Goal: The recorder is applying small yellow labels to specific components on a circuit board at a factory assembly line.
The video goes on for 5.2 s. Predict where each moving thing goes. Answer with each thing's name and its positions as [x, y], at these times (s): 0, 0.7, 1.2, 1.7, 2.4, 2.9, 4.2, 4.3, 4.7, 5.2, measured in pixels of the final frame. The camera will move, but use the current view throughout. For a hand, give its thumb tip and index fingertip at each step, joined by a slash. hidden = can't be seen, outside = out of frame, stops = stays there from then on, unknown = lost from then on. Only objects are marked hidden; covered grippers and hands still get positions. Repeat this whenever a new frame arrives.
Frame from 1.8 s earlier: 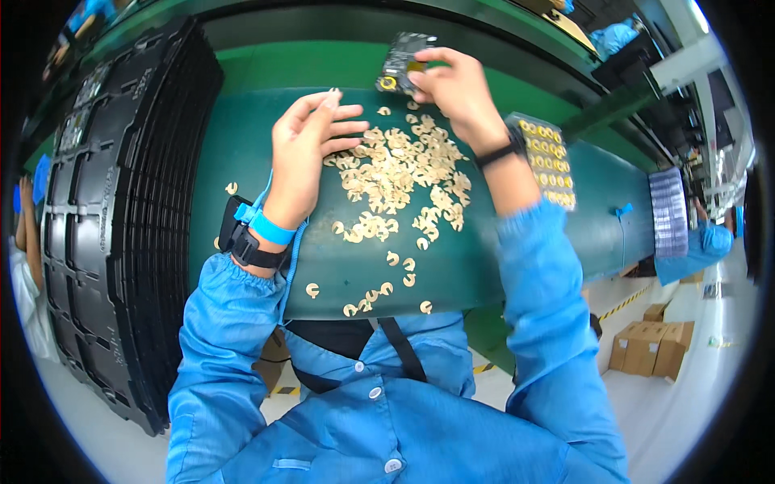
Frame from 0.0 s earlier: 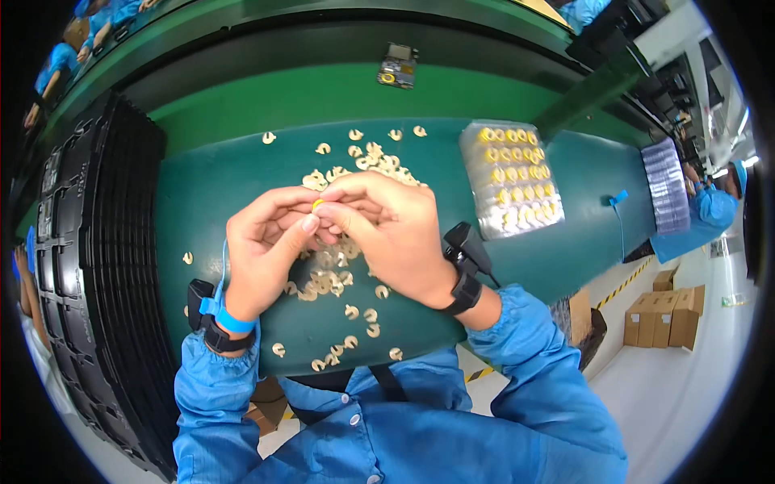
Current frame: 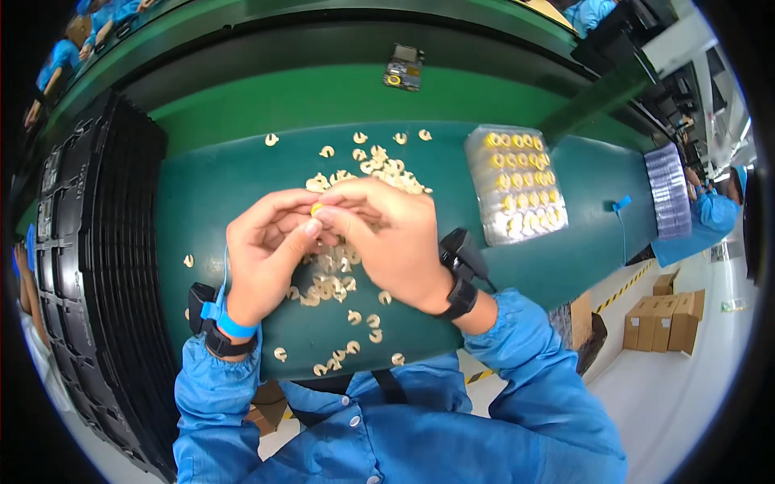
black circuit board: [404, 68] [404, 68] [404, 68] [441, 65] [346, 109] [346, 173] [317, 193] [315, 194] [313, 194] [319, 190]
yellow-rimmed coin cell: [316, 209] [308, 229] [286, 200] [286, 189] [269, 215] [268, 236] hidden hidden hidden [263, 241]
left hand: [316, 224]/[321, 200] [304, 232]/[305, 224] [274, 194]/[286, 186] [282, 187]/[292, 177] [292, 199]/[306, 192] [306, 219]/[287, 219] [300, 209]/[274, 216] [298, 210]/[273, 220] [296, 210]/[274, 223] [292, 222]/[277, 229]
right hand: [330, 216]/[330, 203] [323, 236]/[321, 212] [415, 187]/[419, 161] [430, 75]/[455, 52] [345, 122]/[343, 99] [335, 202]/[355, 165] [332, 208]/[330, 182] stops

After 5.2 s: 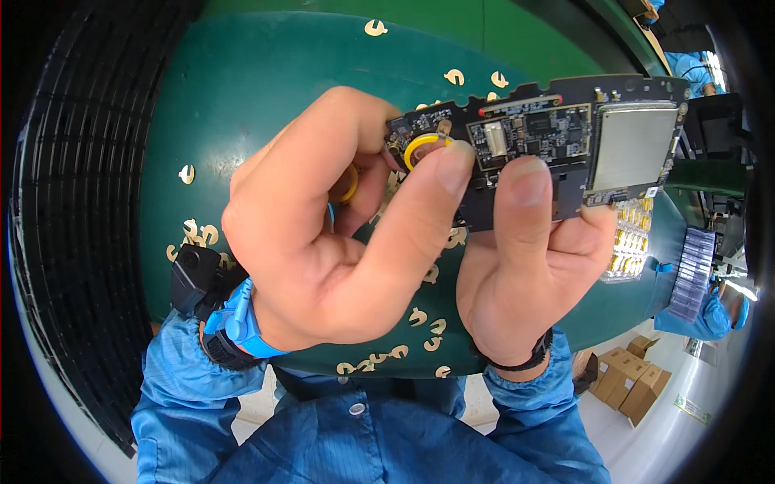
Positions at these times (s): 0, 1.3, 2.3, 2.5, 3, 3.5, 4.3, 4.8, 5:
black circuit board: [539, 145] [532, 118] [534, 124] [534, 125] [538, 124] [547, 122] [545, 96] [550, 103] [536, 103]
yellow-rimmed coin cell: [345, 184] [347, 162] [356, 170] [357, 171] [361, 174] [363, 179] [352, 167] stops
left hand: [420, 168]/[382, 169] [431, 148]/[409, 168] [445, 155]/[402, 189] [447, 156]/[401, 188] [452, 163]/[407, 193] [446, 176]/[398, 201] [444, 171]/[394, 190] [447, 170]/[391, 191] [449, 164]/[402, 185]
right hand: [529, 187]/[528, 131] [507, 138]/[523, 106] [508, 129]/[509, 101] [510, 130]/[509, 104] [514, 132]/[519, 101] [522, 138]/[532, 103] [487, 146]/[509, 87] [494, 147]/[518, 92] [491, 144]/[510, 88]

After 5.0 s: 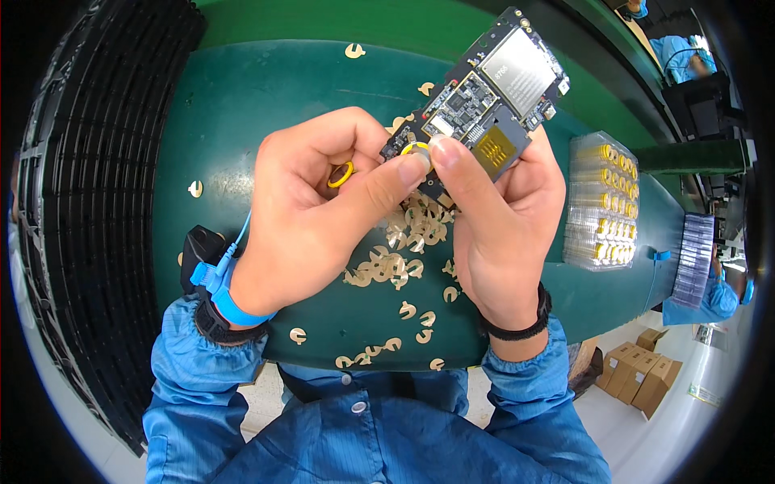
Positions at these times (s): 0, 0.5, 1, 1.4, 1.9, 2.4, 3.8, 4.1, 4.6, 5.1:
black circuit board: [478, 106] [476, 54] [500, 12] [649, 106] stops
yellow-rimmed coin cell: [340, 174] [309, 128] [329, 91] [382, 129] [376, 121] [385, 128] [359, 97] [394, 138] [404, 154] [390, 120]
left hand: [417, 167]/[379, 188] [318, 98]/[353, 81] [340, 82]/[366, 48] [369, 128]/[382, 96] [369, 112]/[379, 140] [374, 118]/[371, 143] [350, 100]/[371, 91] [366, 128]/[389, 114] [372, 139]/[398, 126] [376, 129]/[385, 131]
right hand: [451, 146]/[468, 96] [455, 81]/[466, 44] [487, 34]/[502, 10] [411, 139]/[405, 123] [427, 146]/[425, 134] [409, 142]/[401, 132] [437, 141]/[452, 168] [425, 129]/[403, 164] [431, 134]/[420, 157] [400, 141]/[399, 135]

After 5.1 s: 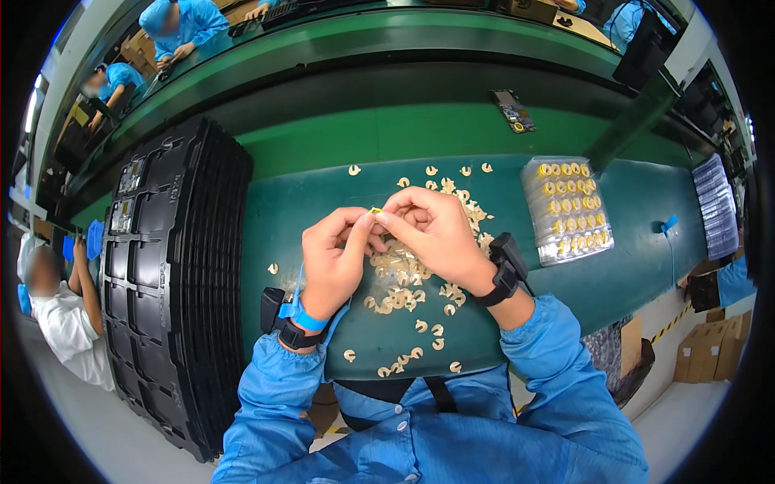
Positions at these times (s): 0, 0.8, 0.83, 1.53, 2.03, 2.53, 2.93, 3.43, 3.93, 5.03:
yellow-rimmed coin cell: [375, 212] [402, 185] [404, 181] [404, 160] [406, 158] [435, 133] [434, 129] [415, 140] [397, 152] [441, 130]
black circuit board: [122, 215] [122, 215] [122, 215] [122, 215] [123, 215] [229, 150] [357, 242] hidden [383, 282] [395, 188]
left hand: [368, 219]/[376, 218] [348, 240]/[336, 195] [317, 251]/[302, 199] [104, 219]/[114, 192] [114, 220]/[119, 192] [218, 150]/[186, 72] [355, 224]/[341, 202] unknown
right hand: [383, 222]/[384, 219] [401, 190]/[400, 189] [407, 187]/[405, 185] [405, 194]/[409, 164] [408, 194]/[413, 161] [420, 187]/[436, 139] [434, 171]/[432, 132] [409, 181]/[407, 142] [404, 186]/[397, 157] [418, 191]/[443, 138]

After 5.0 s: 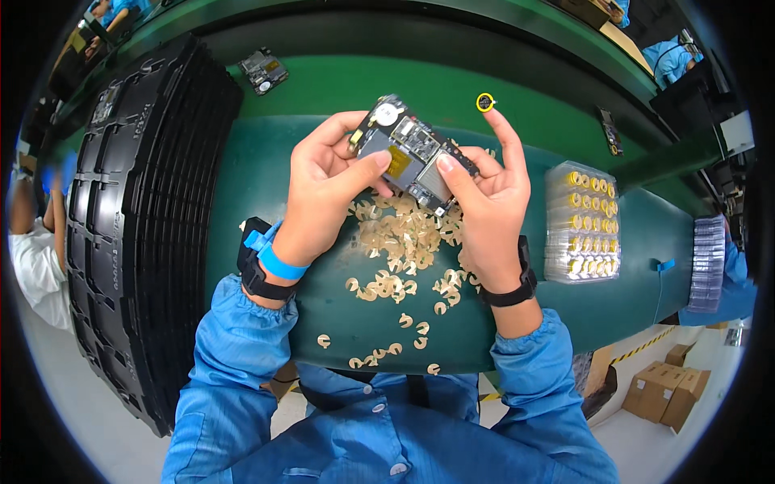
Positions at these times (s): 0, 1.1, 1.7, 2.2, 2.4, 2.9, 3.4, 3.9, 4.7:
yellow-rimmed coin cell: [484, 103] [500, 111] [477, 97] [524, 95] [528, 99] [423, 163] [422, 169] [421, 166] [421, 160]
black circuit board: [412, 155] [403, 137] [406, 163] [447, 127] [447, 127] [456, 134] [460, 135] [461, 137] [455, 151]
left hand: [384, 149]/[384, 123] [416, 171]/[426, 169] [392, 190]/[413, 169] [397, 152]/[417, 152] [394, 151]/[412, 150] [409, 162]/[425, 160] [410, 169]/[429, 163] [415, 172]/[430, 161] [398, 165]/[413, 144]
right hand: [441, 166]/[481, 112] [467, 158]/[499, 124] [439, 175]/[475, 110] [459, 159]/[517, 107] [474, 149]/[526, 107] [438, 170]/[437, 169] [438, 173]/[439, 172] [436, 174]/[441, 178] [437, 172]/[447, 160]

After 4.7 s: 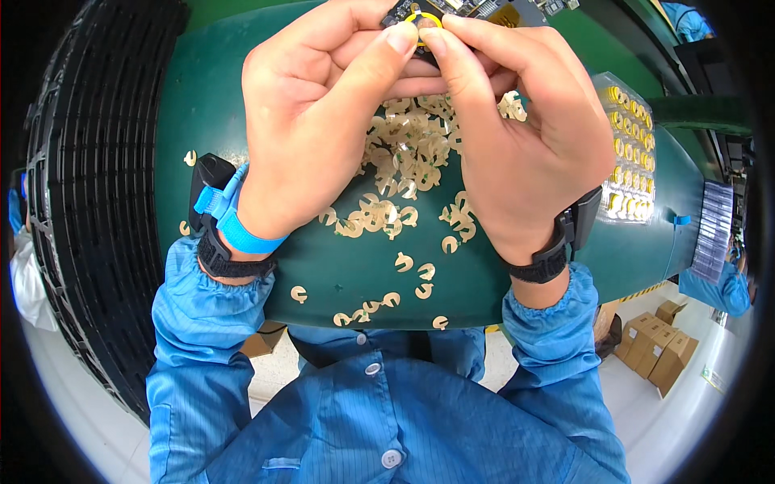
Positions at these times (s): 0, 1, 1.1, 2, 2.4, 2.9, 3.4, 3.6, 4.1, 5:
yellow-rimmed coin cell: [423, 27] [405, 34] [402, 34] [398, 29] [396, 32] [397, 32] [385, 31] [447, 8] [550, 13] [585, 20]
black circuit board: [478, 12] [437, 25] [434, 25] [427, 25] [423, 19] outside outside outside [567, 1] [596, 15]
left hand: [385, 33]/[408, 9] [371, 24]/[409, 9] [368, 20]/[410, 10] [369, 24]/[403, 7] [375, 28]/[401, 9] [378, 29]/[397, 10] [380, 26]/[402, 15] [368, 11]/[384, 2] [378, 15]/[391, 23] [386, 13]/[406, 10]
right hand: [448, 45]/[466, 21] [431, 54]/[437, 37] [435, 55]/[434, 36] [434, 60]/[423, 37] [435, 57]/[421, 28] [448, 53]/[418, 19] [460, 28]/outside outside outside outside

